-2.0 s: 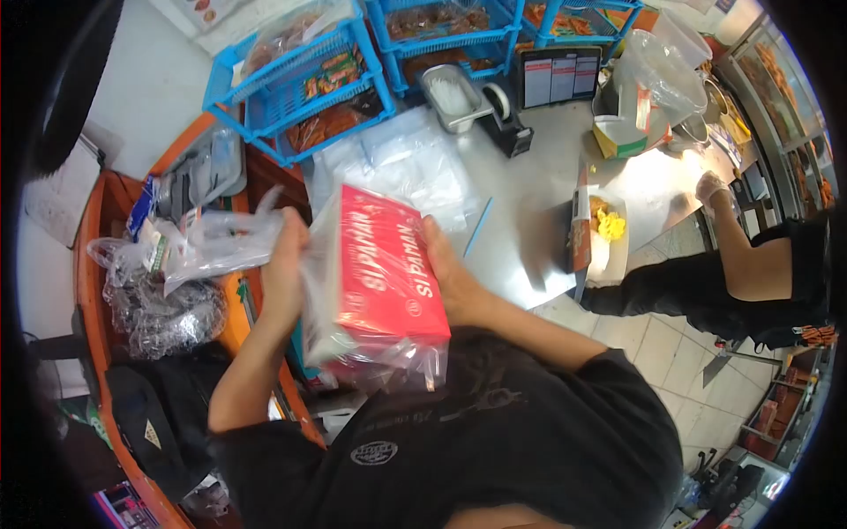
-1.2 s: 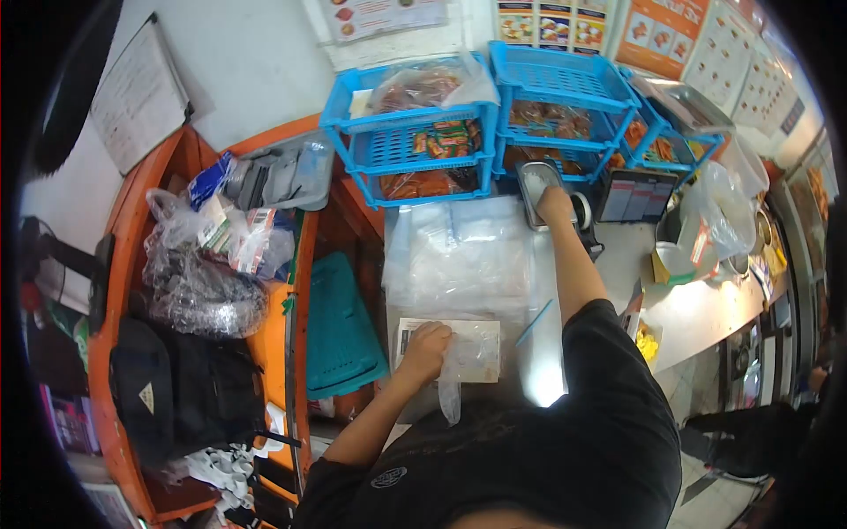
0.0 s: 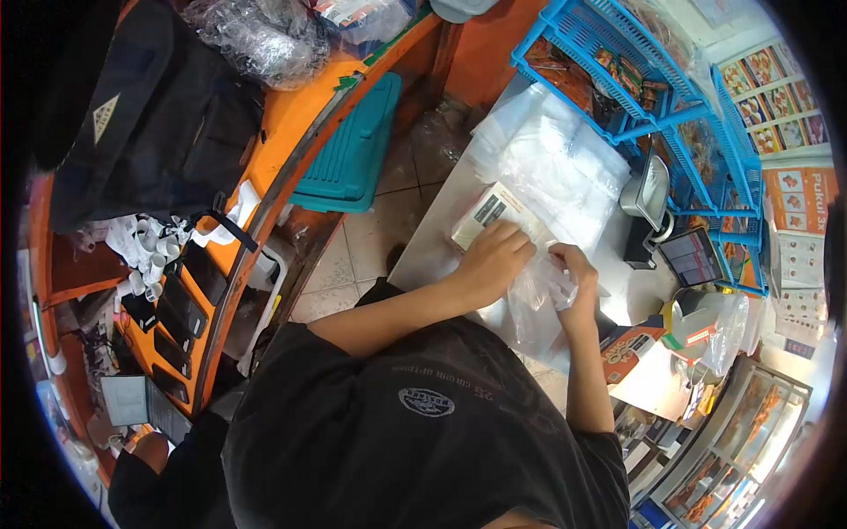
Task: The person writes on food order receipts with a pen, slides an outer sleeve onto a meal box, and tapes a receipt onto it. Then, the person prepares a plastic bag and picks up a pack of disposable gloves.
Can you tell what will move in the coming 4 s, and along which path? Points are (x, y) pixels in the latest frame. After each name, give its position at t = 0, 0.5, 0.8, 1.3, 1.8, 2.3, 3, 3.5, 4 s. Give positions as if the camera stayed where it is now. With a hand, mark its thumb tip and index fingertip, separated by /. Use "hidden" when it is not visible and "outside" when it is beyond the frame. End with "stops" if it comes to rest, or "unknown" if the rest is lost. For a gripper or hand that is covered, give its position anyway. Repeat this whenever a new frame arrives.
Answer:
red and white meal box in clear plastic bag: (508, 238) (494, 232) (494, 237) (497, 238) (490, 239) (487, 239) (485, 245) (467, 290) (138, 283)
left hand: (519, 263)/(530, 252) (536, 270)/(540, 254) (527, 252)/(525, 239) (501, 229)/(497, 219) (500, 228)/(493, 224) (498, 251)/(494, 238) (498, 224)/(486, 216) (442, 309)/(436, 262) (232, 325)/(131, 265)
right hand: (551, 269)/(555, 253) (538, 265)/(543, 249) (534, 253)/(535, 240) (498, 262)/(503, 250) (509, 246)/(501, 250) (506, 240)/(504, 242) (520, 248)/(522, 251) (498, 252)/(512, 237) (136, 219)/(145, 202)

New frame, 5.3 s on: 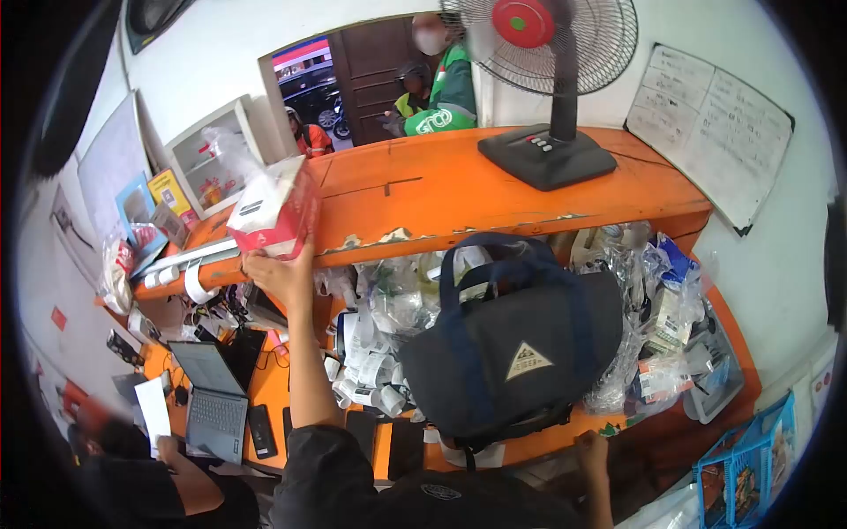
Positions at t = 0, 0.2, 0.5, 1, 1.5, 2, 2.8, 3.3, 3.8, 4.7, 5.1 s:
red and white meal box in clear plastic bag: (274, 208) (277, 204) (284, 185) (295, 185) (295, 185) (295, 185) (295, 185) hidden hidden hidden hidden
long strip of printed order receipts: hidden hidden hidden hidden (355, 329) (303, 324) (306, 320) (302, 329) (293, 361) (289, 248) (303, 312)
left hand: (306, 238)/(259, 250) (309, 232)/(265, 246) (312, 218)/(266, 223) (285, 214)/(272, 212) (360, 345)/(348, 334) (304, 342)/(288, 337) (319, 346)/(328, 343) (351, 382)/(344, 360) (260, 328)/(274, 318) (312, 212)/(314, 210) (299, 307)/(300, 301)
right hand: (578, 437)/(583, 441) (564, 431)/(568, 439) (565, 431)/(567, 438) (565, 427)/(566, 436) (515, 458)/(522, 462) (359, 381)/(360, 366) (347, 343)/(346, 337) (348, 372)/(346, 362) (332, 391)/(337, 391) (330, 334)/(328, 339) (360, 343)/(359, 326)

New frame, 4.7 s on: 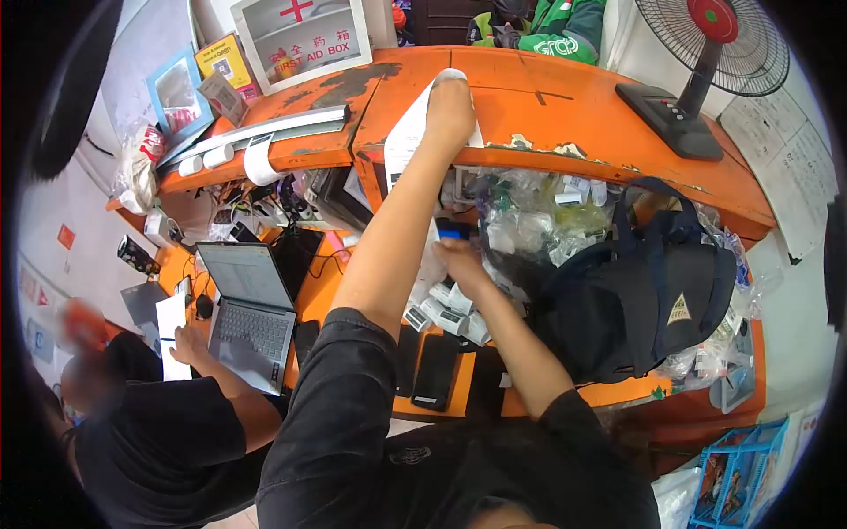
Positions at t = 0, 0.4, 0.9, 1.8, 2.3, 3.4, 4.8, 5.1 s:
long strip of printed order receipts: (417, 132) (436, 215) (445, 259) (477, 123) (468, 181) (470, 169) (481, 202) (474, 166)
left hand: (463, 97)/(463, 94) (443, 207)/(442, 200) (437, 235)/(437, 226) (475, 99)/(462, 68) (469, 114)/(430, 81) (454, 140)/(469, 115) (482, 190)/(491, 166) (476, 104)/(464, 67)
right hand: (443, 246)/(437, 250) (498, 262)/(500, 241) (462, 283)/(469, 288) (470, 263)/(478, 280) (476, 234)/(477, 240) (517, 253)/(511, 243) (508, 207)/(506, 222) (488, 250)/(492, 261)

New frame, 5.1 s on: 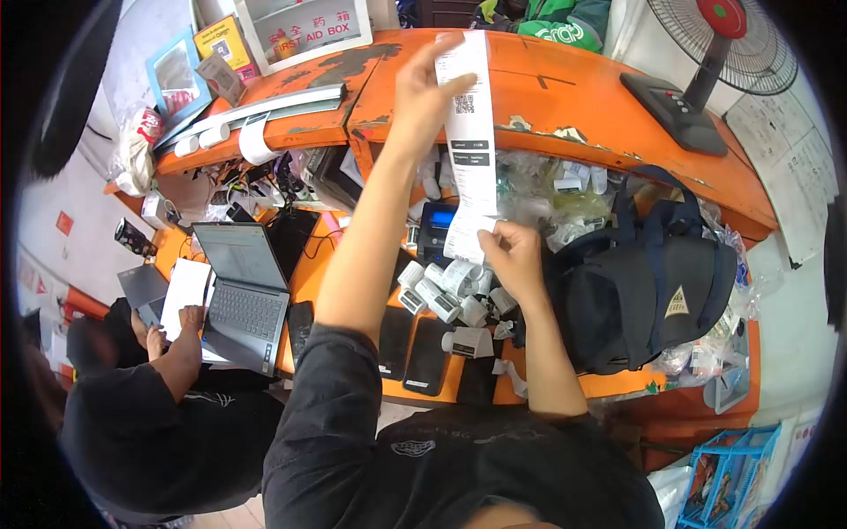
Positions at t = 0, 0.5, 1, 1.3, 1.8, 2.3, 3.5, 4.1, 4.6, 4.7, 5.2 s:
long strip of printed order receipts: (470, 145) (492, 131) (488, 140) (498, 87) (484, 248) (574, 390) (582, 450) (414, 382) (391, 305) (405, 301) (450, 338)
short printed order receipt: hidden hidden hidden hidden hidden hidden hidden (443, 272) (461, 355) (471, 356) hidden
left hand: (474, 82)/(462, 45) (501, 83)/(488, 57) (494, 92)/(494, 57) (498, 87)/(502, 41) (470, 256)/(467, 233) (559, 411)/(588, 344) (594, 432)/(598, 437) (415, 368)/(426, 372) (440, 316)/(430, 296) (453, 313)/(442, 291) (478, 349)/(473, 336)
right hand: (483, 232)/(487, 244) (496, 186)/(506, 185) (484, 175)/(479, 187) (471, 223)/(479, 232) (499, 260)/(506, 263) (558, 402)/(557, 410) (575, 481)/(568, 483) (444, 260)/(439, 260) (483, 383)/(463, 361) (490, 386)/(473, 363) (466, 325)/(474, 298)

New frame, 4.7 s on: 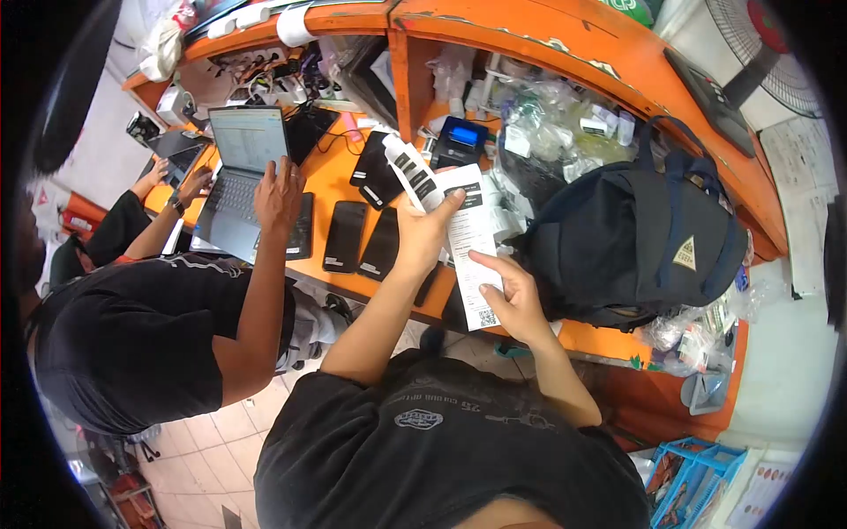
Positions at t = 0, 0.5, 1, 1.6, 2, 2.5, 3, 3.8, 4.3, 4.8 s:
long strip of printed order receipts: (414, 175) (456, 208) (641, 372) (786, 210) (722, 225) (768, 245) (745, 233) (756, 279) (723, 236) (702, 283)
white food boxes in clear plastic bag: (723, 308) (723, 308) (723, 308) (723, 308) (723, 308) (723, 308) (723, 308) (721, 308) (726, 341) (725, 335)
clear plastic bag of black cutlery: (684, 319) (684, 319) (684, 319) (707, 257) (705, 264) (726, 280) (714, 272) (758, 297) (728, 285) (686, 290)
left hand: (461, 195)/(454, 172) (483, 229)/(478, 219) (641, 381)/(627, 383) (779, 228)/(779, 219) (715, 215)/(721, 216) (760, 247)/(759, 245) (733, 225)/(734, 223) (755, 266)/(762, 279) (729, 230)/(722, 228) (702, 264)/(713, 276)
right hand: (484, 288)/(471, 258) (469, 229)/(481, 207) (681, 350)/(680, 343) (695, 296)/(706, 287) (706, 318)/(703, 310) (707, 347)/(695, 343) (697, 348)/(690, 346) (739, 320)/(757, 321) (757, 375)/(752, 369) (754, 365)/(748, 358)

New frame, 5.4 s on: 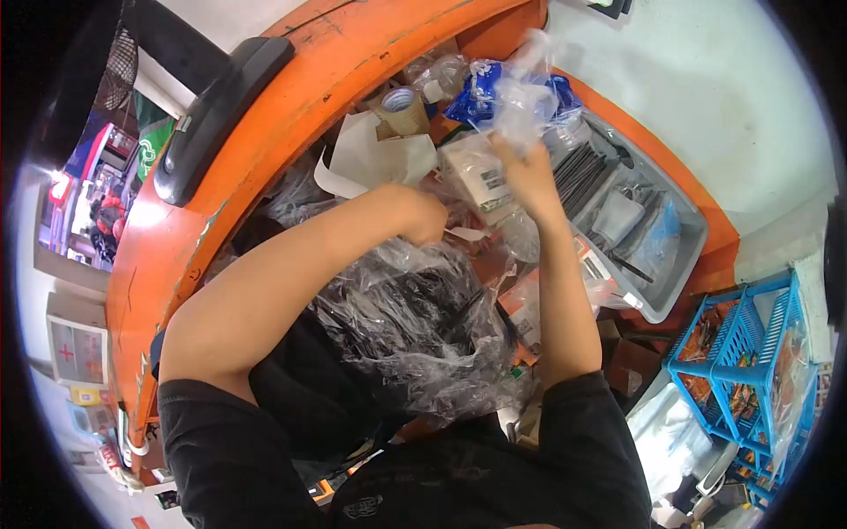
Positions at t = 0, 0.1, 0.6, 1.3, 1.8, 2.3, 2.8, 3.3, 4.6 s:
long strip of printed order receipts: (461, 234) (460, 239) (454, 228) (388, 201) (394, 212) (390, 216) (388, 205) (396, 185) outside
white food boxes in clear plastic bag: (483, 175) (482, 168) (506, 180) (505, 190) (503, 190) (504, 189) (506, 198) (543, 213) (484, 166)
left hand: (417, 242)/(422, 234) (417, 243)/(419, 237) (422, 239)/(439, 218) (441, 251)/(495, 213) (446, 258)/(494, 217) (444, 255)/(491, 219) (450, 247)/(502, 223) (467, 226)/(537, 206) outside/(294, 528)
right hand: (507, 140)/(507, 137) (496, 171)/(501, 143) (519, 157)/(526, 172) (531, 214)/(527, 183) (529, 213)/(524, 178) (531, 210)/(533, 169) (526, 203)/(526, 178) (549, 258)/(540, 244) (536, 294)/(569, 254)

